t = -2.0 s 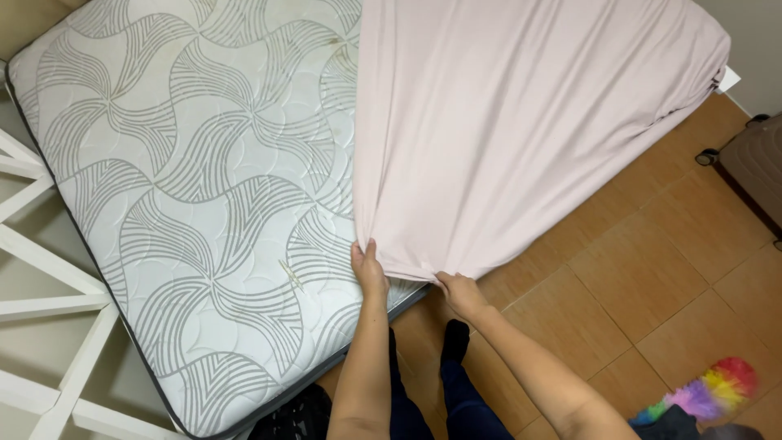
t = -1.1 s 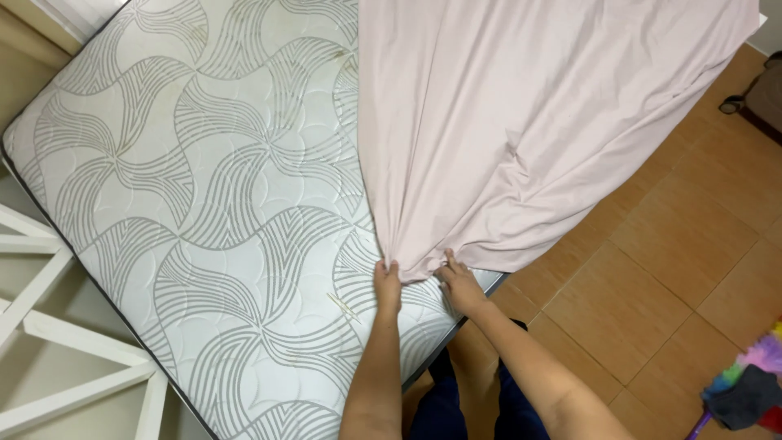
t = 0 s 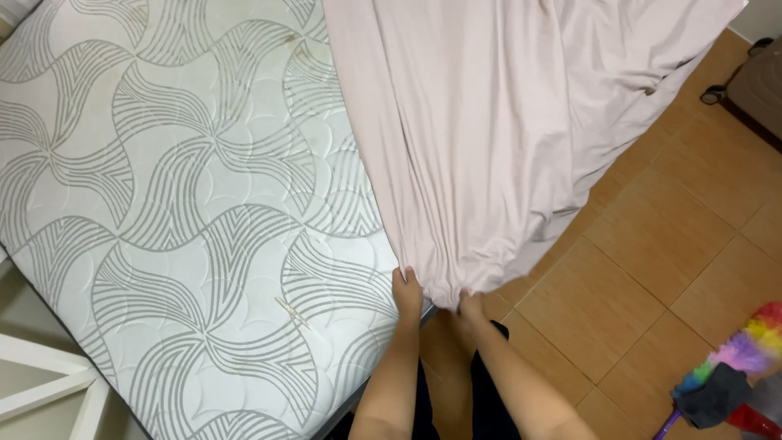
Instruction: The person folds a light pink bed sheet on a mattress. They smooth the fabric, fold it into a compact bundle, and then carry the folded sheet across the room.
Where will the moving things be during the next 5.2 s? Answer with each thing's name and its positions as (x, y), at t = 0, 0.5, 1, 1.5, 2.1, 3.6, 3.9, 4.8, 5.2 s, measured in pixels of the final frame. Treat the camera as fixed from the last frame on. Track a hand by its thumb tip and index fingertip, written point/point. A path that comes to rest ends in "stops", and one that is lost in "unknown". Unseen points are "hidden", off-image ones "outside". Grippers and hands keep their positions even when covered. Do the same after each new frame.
light pink fitted bed sheet: (501, 112) (501, 80) (517, 56) (525, 20) (543, 3) (477, 21) stops
left hand: (408, 267)/(406, 268) (437, 221)/(438, 218) (465, 210)/(465, 205) (484, 202)/(471, 181) (531, 169)/(517, 160) (585, 97)/(577, 87) (642, 110)/(637, 103) (677, 27)/(679, 22) outside
right hand: (464, 288)/(471, 282) (472, 237)/(493, 227) (474, 234)/(480, 212) (506, 239)/(502, 213) (579, 183)/(566, 177) (579, 127)/(571, 105) (657, 122)/(642, 110) (728, 41)/(710, 38) outside

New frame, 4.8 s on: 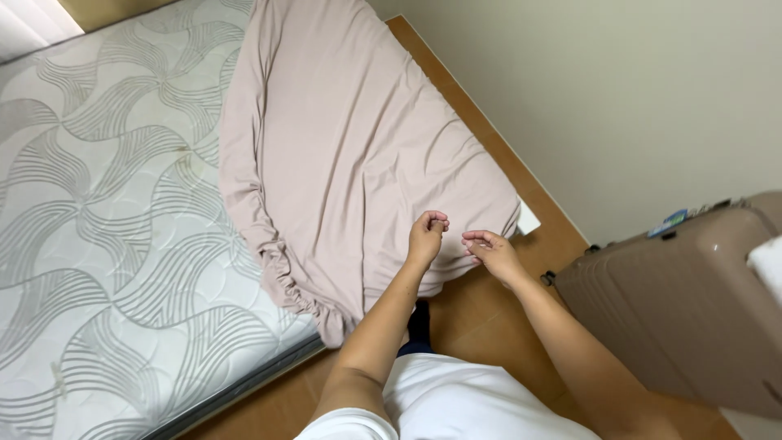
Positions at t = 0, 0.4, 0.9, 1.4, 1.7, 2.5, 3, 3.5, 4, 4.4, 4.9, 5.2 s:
light pink fitted bed sheet: (348, 165) (348, 165) (348, 165) (348, 165) (348, 165) (351, 153) (363, 142) (403, 136) (419, 144) (448, 145) (479, 164) (503, 177)
left hand: (442, 221)/(445, 218) (452, 183)/(450, 180) (413, 170)/(412, 169) (438, 231)/(434, 232) (443, 239)/(437, 239) (355, 202)/(335, 195) (363, 187)/(362, 183) (448, 155)/(453, 151) (490, 182)/(490, 176) (448, 159)/(448, 152) (544, 214)/(516, 163) (524, 202)/(516, 201)
right hand: (468, 243)/(464, 236) (467, 198)/(463, 197) (438, 161)/(433, 166) (427, 200)/(433, 203) (429, 201)/(438, 205) (395, 178)/(391, 179) (412, 162)/(410, 164) (446, 137)/(443, 140) (469, 136)/(465, 139) (510, 129)/(501, 136) (552, 153)/(540, 159) (619, 123)/(583, 119)

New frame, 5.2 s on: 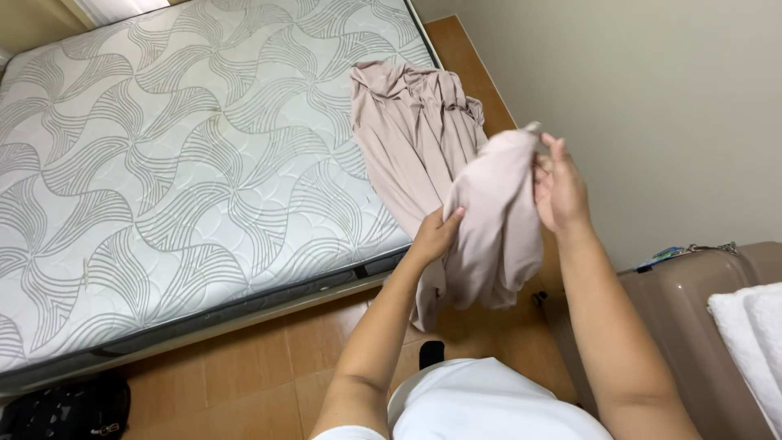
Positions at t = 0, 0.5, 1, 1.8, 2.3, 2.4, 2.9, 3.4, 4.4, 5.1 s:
light pink fitted bed sheet: (458, 183) (495, 221) (531, 271) (505, 275) (458, 243) (460, 226) (473, 179) (438, 211) (417, 242) (414, 243)
left hand: (465, 213)/(465, 211) (525, 217)/(524, 231) (524, 331)/(493, 298) (467, 239)/(447, 214) (462, 180)/(443, 153) (452, 187)/(436, 160) (457, 217)/(419, 181) (370, 259)/(395, 229) (389, 260)/(384, 241) (461, 268)/(456, 255)
right hand: (564, 142)/(541, 134) (522, 263)/(521, 229) (534, 247)/(512, 243) (545, 197)/(551, 191) (470, 218)/(470, 197) (478, 200)/(481, 184) (511, 133)/(482, 138) (441, 167)/(410, 183) (455, 237)/(453, 233) (489, 272)/(497, 254)

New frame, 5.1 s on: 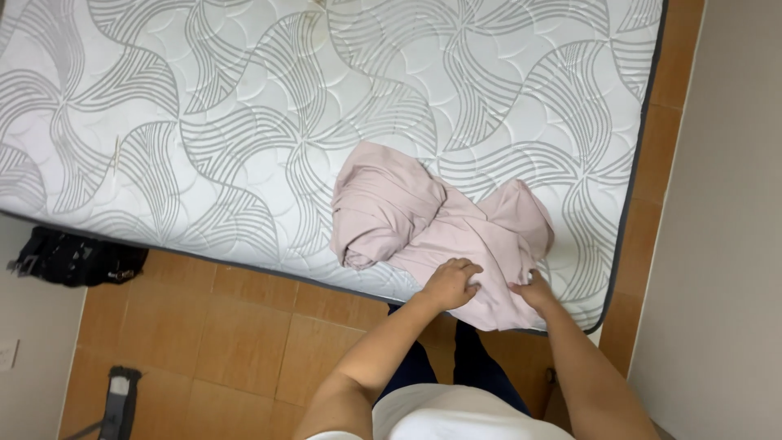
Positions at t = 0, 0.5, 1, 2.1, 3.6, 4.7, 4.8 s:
light pink fitted bed sheet: (446, 232) (384, 233) (381, 223) (377, 200) (377, 205) (385, 208) (387, 211)
left hand: (476, 289)/(480, 272) (420, 287)/(417, 260) (322, 220)/(321, 207) (354, 226)/(360, 231) (354, 189)/(351, 178) (410, 243)/(418, 232) (415, 247)/(419, 238)
right hand: (508, 284)/(529, 268) (439, 276)/(433, 270) (415, 265)/(438, 246) (349, 250)/(354, 212) (412, 263)/(424, 245) (420, 208)/(440, 196) (404, 210)/(414, 193)

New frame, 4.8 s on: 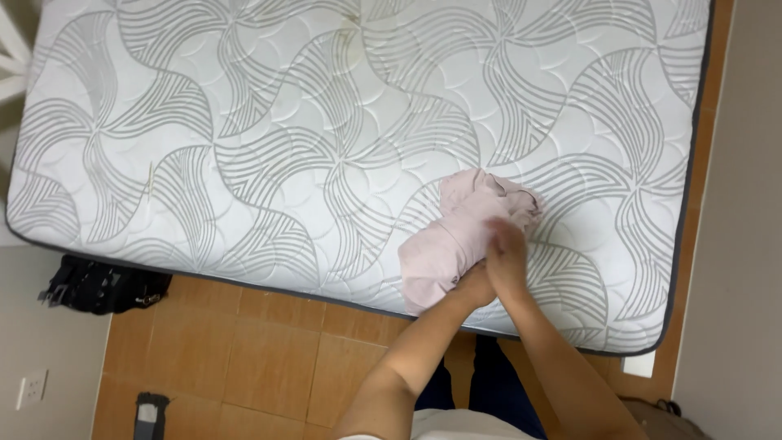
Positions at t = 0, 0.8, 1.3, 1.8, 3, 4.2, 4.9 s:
light pink fitted bed sheet: (464, 235) (471, 243) (462, 227) (449, 239) outside outside outside
left hand: (493, 273)/(495, 263) (443, 292)/(441, 282) (444, 234)/(410, 221) (427, 267)/(410, 260) outside outside outside
right hand: (492, 235)/(502, 215) (472, 225)/(485, 206) (467, 252)/(481, 228) (448, 251)/(463, 226) outside outside outside

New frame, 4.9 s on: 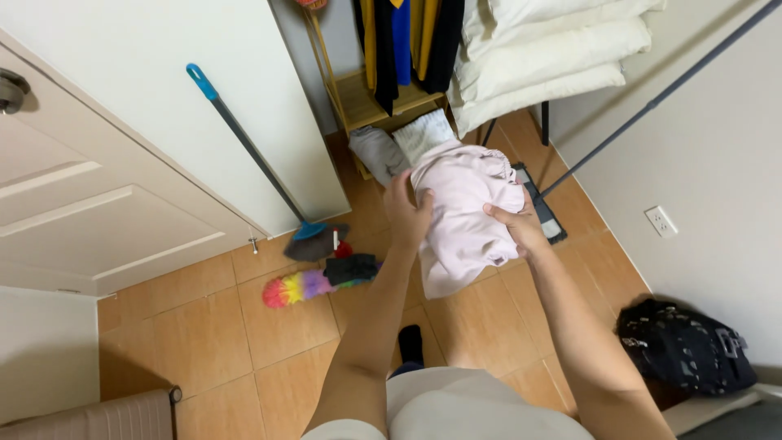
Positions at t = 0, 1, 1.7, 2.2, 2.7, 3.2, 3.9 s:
light pink fitted bed sheet: (467, 214) (401, 199) (363, 202) (363, 153) (341, 155) (353, 128) (274, 20)
left hand: (429, 191)/(409, 170) (387, 179)/(370, 178) (333, 206)/(341, 204) (335, 173)/(337, 169) (322, 180)/(309, 184) (333, 142)/(336, 132) (284, 75)/(275, 49)
right hand: (485, 207)/(504, 178) (422, 171)/(410, 152) (383, 215)/(383, 179) (397, 160)/(388, 135) (382, 151)/(372, 142) (376, 129)/(375, 117) (296, 47)/(310, 31)

